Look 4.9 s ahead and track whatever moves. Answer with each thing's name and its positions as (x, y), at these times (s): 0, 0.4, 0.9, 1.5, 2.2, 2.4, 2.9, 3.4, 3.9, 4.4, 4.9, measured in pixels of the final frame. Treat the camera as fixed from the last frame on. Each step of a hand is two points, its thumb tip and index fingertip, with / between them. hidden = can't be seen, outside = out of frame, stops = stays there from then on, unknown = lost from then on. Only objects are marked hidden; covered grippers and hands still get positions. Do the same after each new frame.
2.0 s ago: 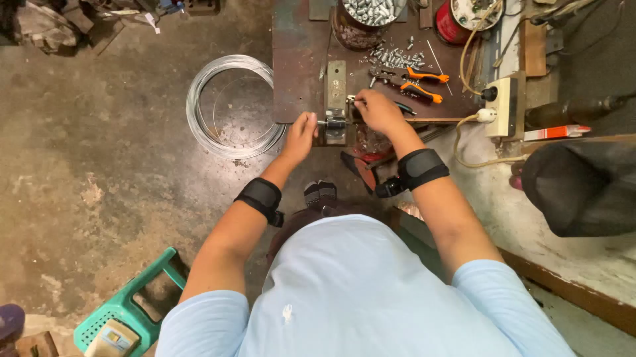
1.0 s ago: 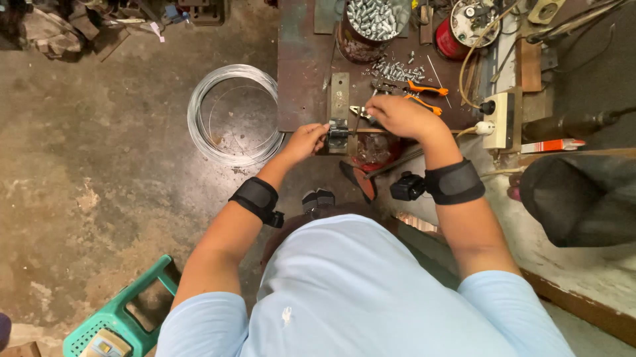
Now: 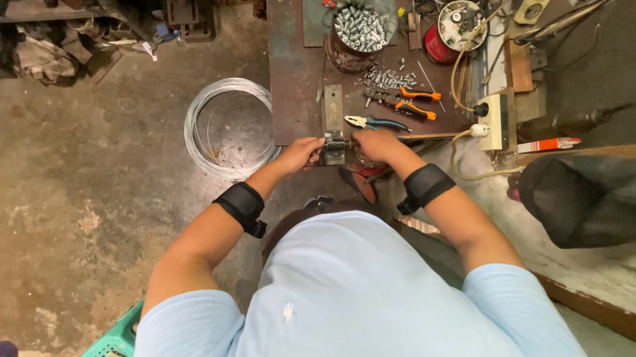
orange-handled cutting pliers: (400, 99) (400, 99) (400, 99) (401, 104) (402, 114) (410, 113) (405, 118) (398, 114) (397, 122) stops
length of thin steel wire: (300, 171) (298, 171) (297, 179) (297, 192) (279, 96) (288, 85) (300, 77) (302, 77) (303, 74) (305, 76) (306, 80)
small silver wire spring: hidden hidden (306, 158) (321, 158) (336, 133) (341, 131) (353, 123) (354, 123) (352, 125) stops
metal winding crank: (353, 145) (355, 162) (356, 149) (356, 149) (356, 149) (356, 149) hidden hidden hidden hidden hidden
left hand: (322, 140)/(316, 152) (300, 141)/(292, 156) (310, 168)/(300, 158) (323, 171)/(319, 151) (319, 129)/(324, 124) (325, 122)/(333, 115) (336, 115)/(340, 112) (340, 115)/(342, 110) (331, 113)/(344, 110) (329, 113)/(343, 111) (331, 119)/(344, 115)
right hand: (356, 147)/(359, 146) (365, 179)/(362, 176) (388, 124)/(389, 115) (408, 120)/(414, 99) (413, 128)/(415, 107) (419, 127)/(421, 114) (412, 131)/(408, 110) (396, 129)/(401, 118) (413, 131)/(411, 120) (415, 133)/(414, 123) (416, 136)/(414, 125)

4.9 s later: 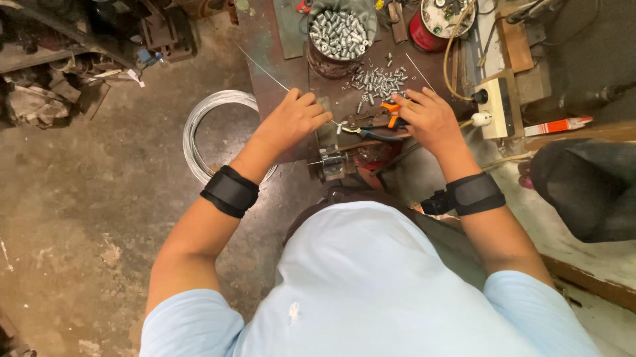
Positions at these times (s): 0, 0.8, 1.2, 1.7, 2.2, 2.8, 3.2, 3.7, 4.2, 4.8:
orange-handled cutting pliers: (388, 116) (384, 121) (380, 127) (381, 126) (385, 114) (386, 115) (388, 116) (390, 114) (392, 112) (396, 96)
length of thin steel wire: (281, 85) (287, 87) (284, 84) (285, 78) (289, 80) (289, 84) (293, 82) (297, 79) (301, 63) (299, 57)
left hand: (314, 121)/(327, 115) (317, 123)/(332, 117) (335, 123)/(332, 117) (341, 130)/(333, 112) (334, 136)/(332, 118) (333, 140)/(330, 122) (335, 140)/(332, 122) (338, 138)/(336, 120) (341, 127)/(343, 109) (334, 93)/(341, 90)
right hand: (407, 123)/(402, 113) (402, 127)/(395, 106) (381, 138)/(390, 127) (387, 137)/(389, 127) (405, 117)/(399, 105) (404, 109)/(394, 95) (409, 113)/(391, 98) (407, 119)/(390, 97) (399, 128)/(401, 102) (397, 114)/(411, 99)

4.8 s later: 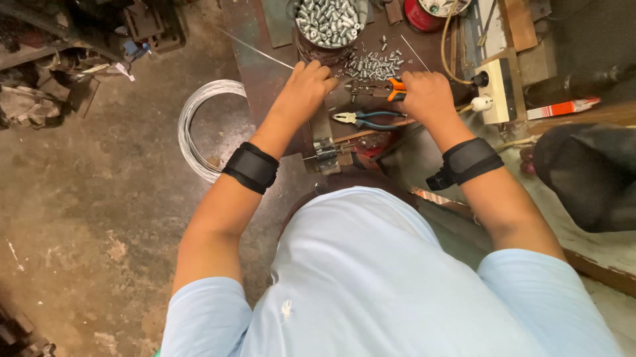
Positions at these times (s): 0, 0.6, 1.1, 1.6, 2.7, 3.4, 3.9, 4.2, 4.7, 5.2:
teal-handled combination pliers: (365, 119) (365, 119) (365, 119) (365, 119) (374, 100) (348, 99) (348, 119) (351, 121) (345, 120) (344, 124)
length of thin steel wire: (278, 61) (248, 82) (270, 63) (259, 56) stops
small silver wire spring: hidden hidden hidden (290, 113) (292, 94) (305, 85) (312, 102) (314, 105) (318, 103) (319, 113)
left hand: (325, 88)/(333, 84) (302, 99)/(297, 96) (305, 101)/(306, 91) (293, 119)/(290, 109) (294, 102)/(290, 88) (306, 93)/(303, 78) (314, 109)/(313, 93) (315, 112)/(315, 97) (319, 113)/(315, 80) (322, 120)/(314, 83)
right hand: (394, 103)/(408, 87) (400, 104)/(415, 90) (382, 107)/(409, 88) (386, 106)/(402, 81) (387, 107)/(385, 106) (361, 100)/(360, 106) (358, 116)/(365, 125) (358, 121)/(365, 130) (359, 124)/(365, 130) (355, 127)/(362, 134)

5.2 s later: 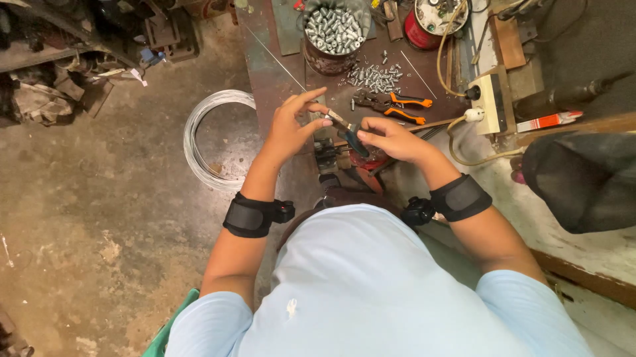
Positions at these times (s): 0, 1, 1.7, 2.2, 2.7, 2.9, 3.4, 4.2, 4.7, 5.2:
teal-handled combination pliers: (349, 132) (358, 121) (352, 108) (350, 111) (343, 128) (350, 125) (359, 121) (364, 132) stops
length of thin steel wire: (275, 59) (275, 59) (275, 59) (275, 59) (275, 59) (275, 59) (275, 59) (275, 59) (275, 59) (259, 69)
small silver wire spring: (327, 117) (331, 114) (331, 106) (330, 106) (329, 111) (329, 113) (311, 117) (330, 128) (338, 84) hidden
left hand: (329, 124)/(324, 89) (335, 125)/(330, 109) (333, 117)/(332, 97) (334, 116)/(333, 97) (325, 122)/(331, 114) (318, 121)/(318, 119) (316, 124)/(309, 113) (330, 136)/(323, 125) (316, 127)/(317, 110) (308, 104)/(301, 98)
right hand: (359, 135)/(365, 142) (354, 144)/(367, 128) (359, 122)/(357, 89) (354, 126)/(356, 92) (355, 144)/(341, 115) (359, 143)/(343, 114) (354, 134)/(365, 122) (339, 130)/(337, 126) (341, 88)/(345, 83) (354, 63)/(358, 49)

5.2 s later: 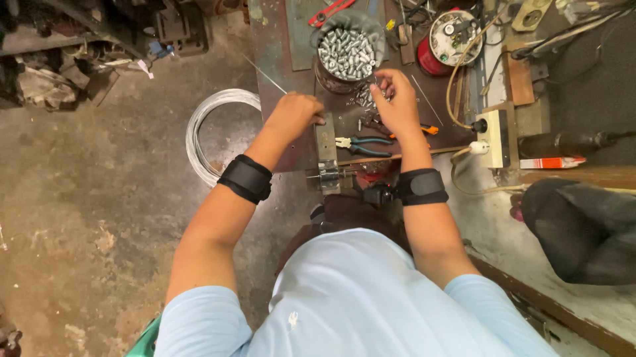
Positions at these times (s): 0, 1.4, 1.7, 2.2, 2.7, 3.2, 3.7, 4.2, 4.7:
length of thin steel wire: (278, 86) (295, 224) (294, 225) (291, 220) (289, 216) (294, 221) (298, 211) (298, 207) (303, 201)
metal winding crank: (348, 174) (360, 176) (354, 170) (351, 170) (350, 171) (348, 189) (349, 223) (349, 234) (350, 204)
left hand: (322, 122)/(315, 116) (328, 188)/(324, 193) (326, 189)/(326, 191) (326, 185)/(330, 189) (325, 184)/(330, 186) (326, 186)/(330, 182) (325, 186)/(325, 174) (326, 185)/(329, 174) (328, 180)/(331, 179)
right hand: (372, 89)/(378, 76) (363, 163)/(362, 164) (359, 148)/(361, 150) (358, 143)/(357, 144) (358, 141)/(357, 141) (354, 167)/(356, 165) (357, 219)/(358, 213) (367, 224)/(367, 212) (363, 171)/(358, 163)

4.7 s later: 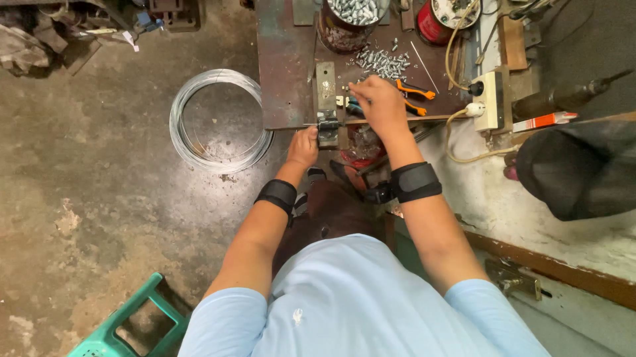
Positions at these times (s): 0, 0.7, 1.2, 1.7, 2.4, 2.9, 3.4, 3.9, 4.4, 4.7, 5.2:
metal winding crank: (345, 104) (357, 124) (352, 133) (352, 104) (345, 107) (347, 136) (346, 118) (346, 104) (351, 121) (347, 110) (348, 108)
right hand: (354, 96)/(350, 86) (370, 135)/(363, 123) (357, 143)/(353, 130) (359, 94)/(357, 86) (362, 97)/(359, 88) (364, 155)/(359, 150) (358, 120)/(348, 105) (353, 96)/(351, 87) (362, 138)/(360, 128) (352, 120)/(347, 99) (360, 104)/(356, 95)

